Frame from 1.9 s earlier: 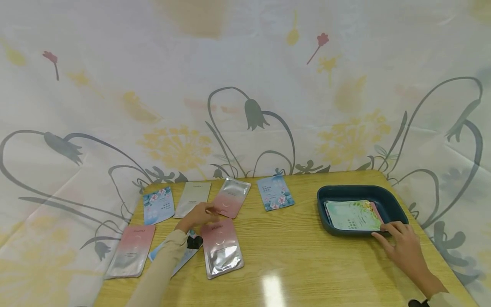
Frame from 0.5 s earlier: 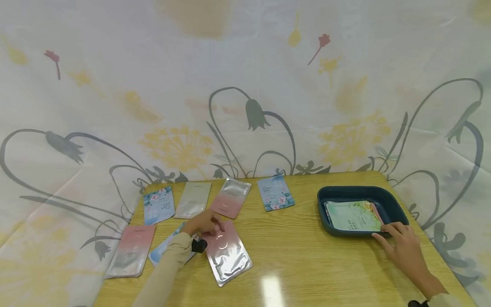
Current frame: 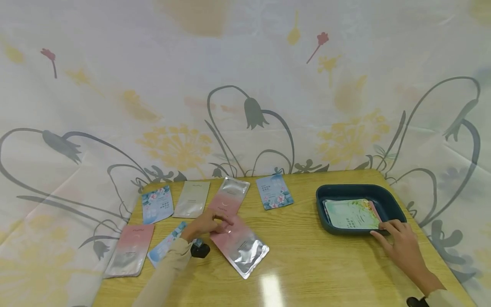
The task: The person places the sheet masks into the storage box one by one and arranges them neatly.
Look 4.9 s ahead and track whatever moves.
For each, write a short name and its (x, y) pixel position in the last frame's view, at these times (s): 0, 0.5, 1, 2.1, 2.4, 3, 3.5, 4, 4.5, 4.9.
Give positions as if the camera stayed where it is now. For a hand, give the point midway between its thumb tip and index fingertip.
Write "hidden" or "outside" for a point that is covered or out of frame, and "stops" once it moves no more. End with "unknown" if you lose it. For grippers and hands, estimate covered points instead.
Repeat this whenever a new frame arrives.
pink and silver sheet mask packet: (239, 246) (248, 236) (256, 231) (290, 208) (302, 201) (328, 191) (346, 195) (352, 198) (354, 206) (354, 211)
left hand: (232, 226) (239, 221) (250, 217) (288, 198) (298, 191) (324, 182) (345, 186) (352, 190) (350, 196) (344, 201)

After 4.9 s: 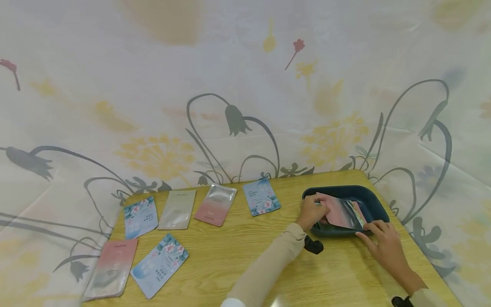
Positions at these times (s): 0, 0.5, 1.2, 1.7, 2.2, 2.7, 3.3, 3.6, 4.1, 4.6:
left hand: (329, 203) (323, 210) (323, 214) (324, 208) (307, 199) (283, 193) (260, 186) stops

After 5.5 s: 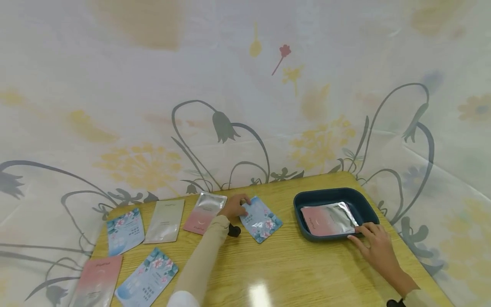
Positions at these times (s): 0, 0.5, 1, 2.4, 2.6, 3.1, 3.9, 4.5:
blue floral sheet mask packet: (260, 219) (260, 228) (264, 233) (285, 214) (291, 214) (301, 210) (316, 206) (326, 214)
left hand: (251, 208) (252, 216) (257, 220) (273, 205) (278, 204) (288, 201) (307, 201) (315, 207)

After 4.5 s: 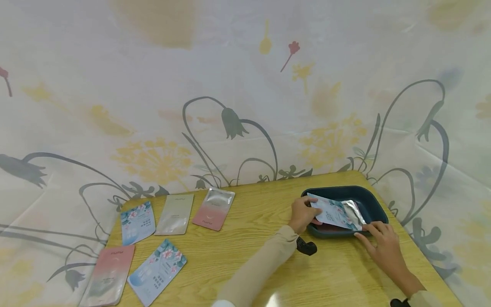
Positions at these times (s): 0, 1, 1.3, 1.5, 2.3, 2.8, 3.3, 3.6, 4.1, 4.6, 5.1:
left hand: (322, 205) (324, 210) (325, 210) (326, 209) (307, 219) (282, 220) (250, 226) (225, 229) (188, 236) (158, 251) (140, 268)

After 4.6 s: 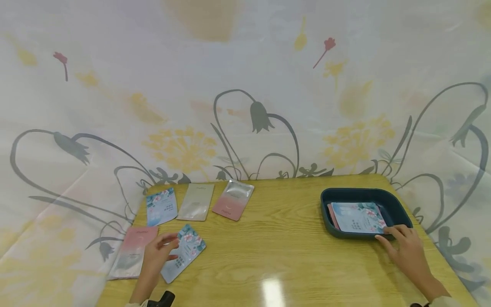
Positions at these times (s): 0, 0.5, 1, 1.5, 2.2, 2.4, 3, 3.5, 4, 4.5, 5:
blue floral sheet mask packet: (182, 252) (182, 252) (182, 252) (180, 253) (181, 251) (183, 252) (190, 239) (208, 227) (223, 220) (242, 214) (269, 208)
left hand: (181, 235) (163, 249) (161, 257) (166, 259) (169, 257) (172, 255) (178, 240) (195, 225) (212, 217) (230, 210) (255, 203)

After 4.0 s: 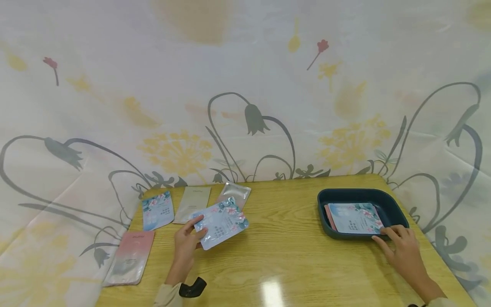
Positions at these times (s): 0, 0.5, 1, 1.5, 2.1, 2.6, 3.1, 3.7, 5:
blue floral sheet mask packet: (219, 223) (238, 216) (266, 210) (285, 206) (304, 204) (321, 203) (337, 202) (346, 203) (355, 215)
left hand: (208, 220) (226, 213) (251, 205) (270, 200) (288, 199) (304, 195) (322, 194) (333, 195) (343, 211)

